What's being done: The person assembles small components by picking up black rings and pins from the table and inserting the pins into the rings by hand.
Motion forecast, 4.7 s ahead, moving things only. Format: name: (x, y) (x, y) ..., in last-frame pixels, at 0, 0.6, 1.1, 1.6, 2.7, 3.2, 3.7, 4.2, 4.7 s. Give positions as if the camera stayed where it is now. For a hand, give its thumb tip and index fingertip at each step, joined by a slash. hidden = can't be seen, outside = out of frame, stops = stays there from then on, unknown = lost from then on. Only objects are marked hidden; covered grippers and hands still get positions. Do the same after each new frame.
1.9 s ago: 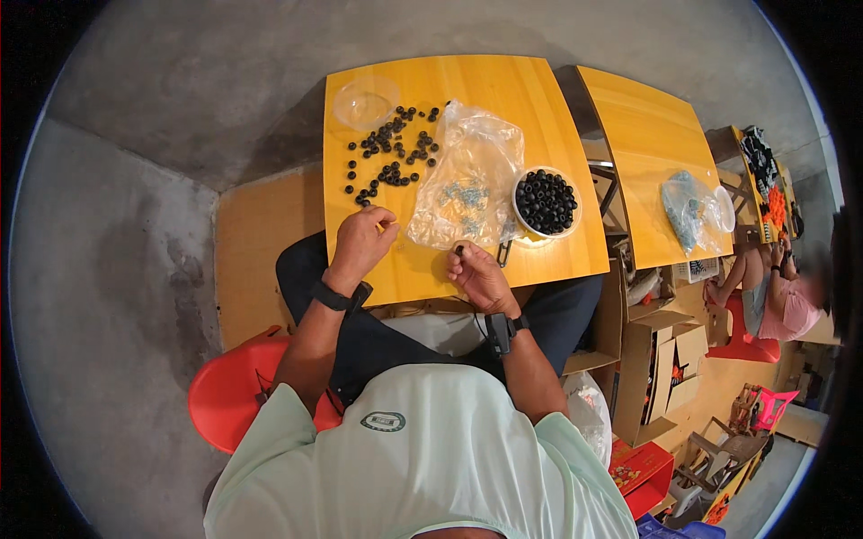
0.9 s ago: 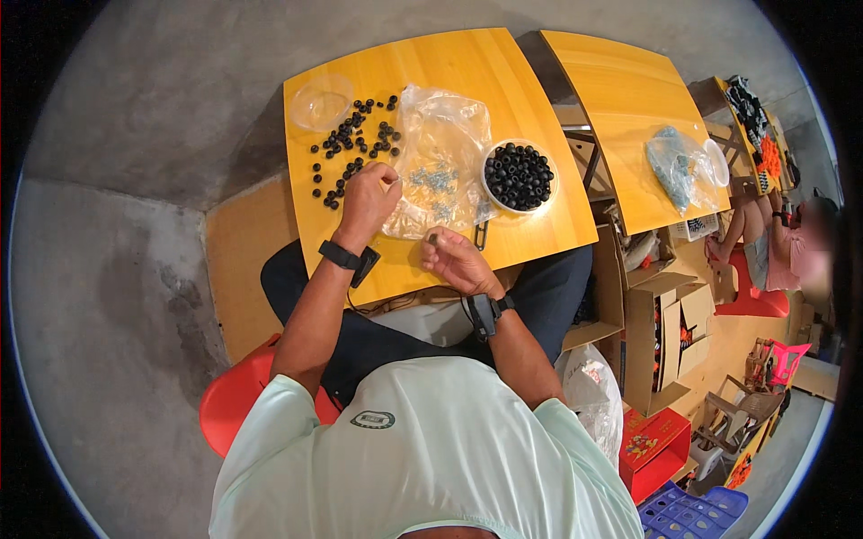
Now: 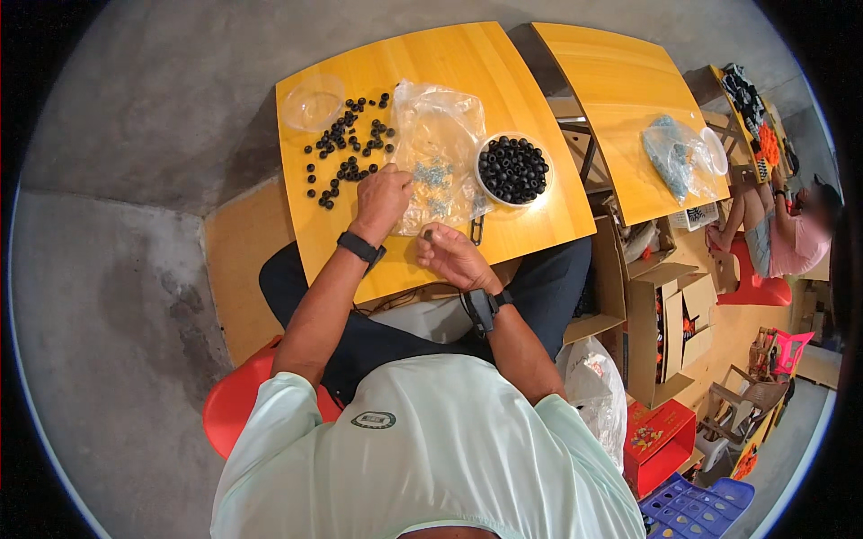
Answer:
small metal spring: hidden (402, 212) (421, 232) (425, 233) hidden hidden hidden hidden hidden
left hand: (407, 186)/(405, 183) (406, 214)/(404, 209) (419, 235)/(424, 229) (424, 242)/(431, 229) (421, 248)/(420, 235) (334, 202)/(330, 199) (372, 219)/(368, 217) (331, 199)/(330, 198) (303, 166)/(303, 166)

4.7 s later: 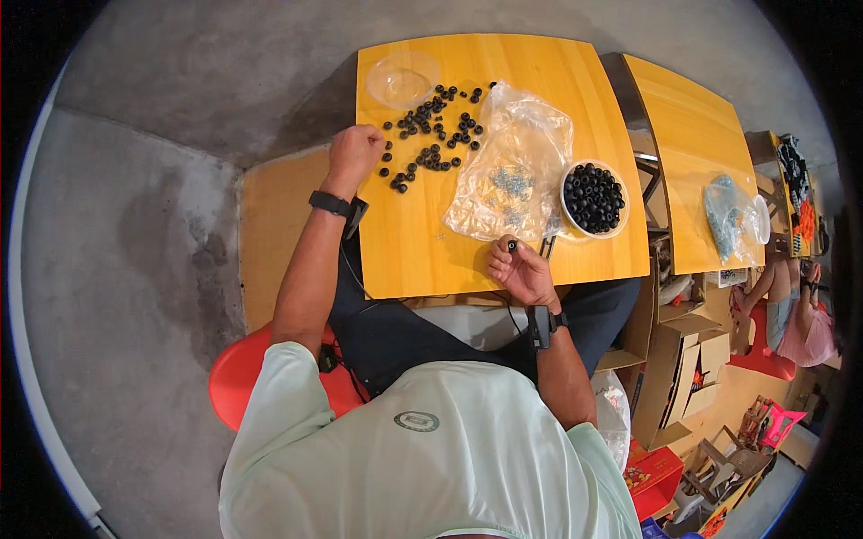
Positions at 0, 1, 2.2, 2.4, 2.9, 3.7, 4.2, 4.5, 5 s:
black plastic ring: (512, 247) (507, 244) (506, 245) (504, 243) (499, 242) stops
small black pin: hidden hidden (418, 136) (480, 222) (493, 241) stops
left hand: (380, 140)/(379, 140) (407, 128)/(412, 122) (415, 146)/(414, 139) (473, 220)/(474, 213) (489, 246)/(489, 238) stops
right hand: (522, 244)/(509, 252) (517, 242)/(506, 252) (515, 243)/(505, 250) (514, 241)/(504, 248) (509, 239)/(494, 240) (508, 237)/(495, 240) (510, 239)/(497, 244) (509, 240)/(496, 242) (505, 241)/(491, 239)

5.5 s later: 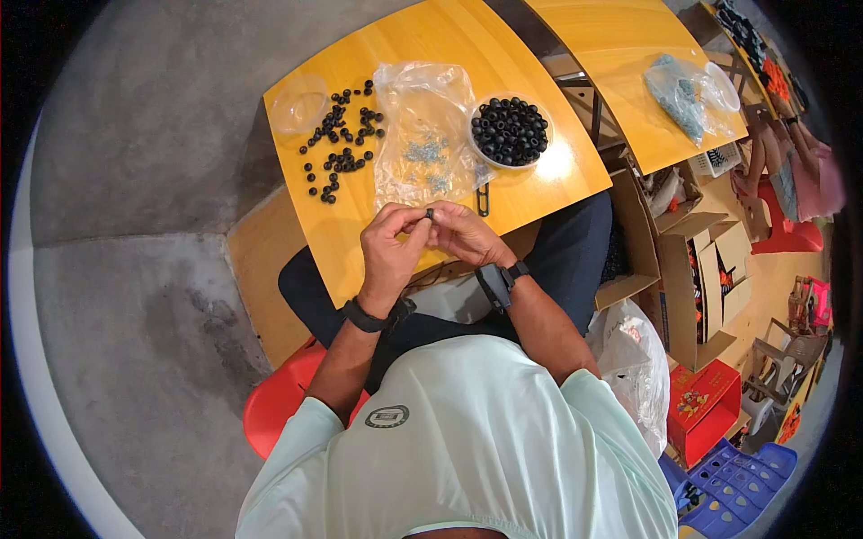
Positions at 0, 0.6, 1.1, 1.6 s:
right hand: (437, 211)/(422, 212) (438, 208)/(424, 217) (432, 213)/(426, 228) (426, 219)/(428, 244)

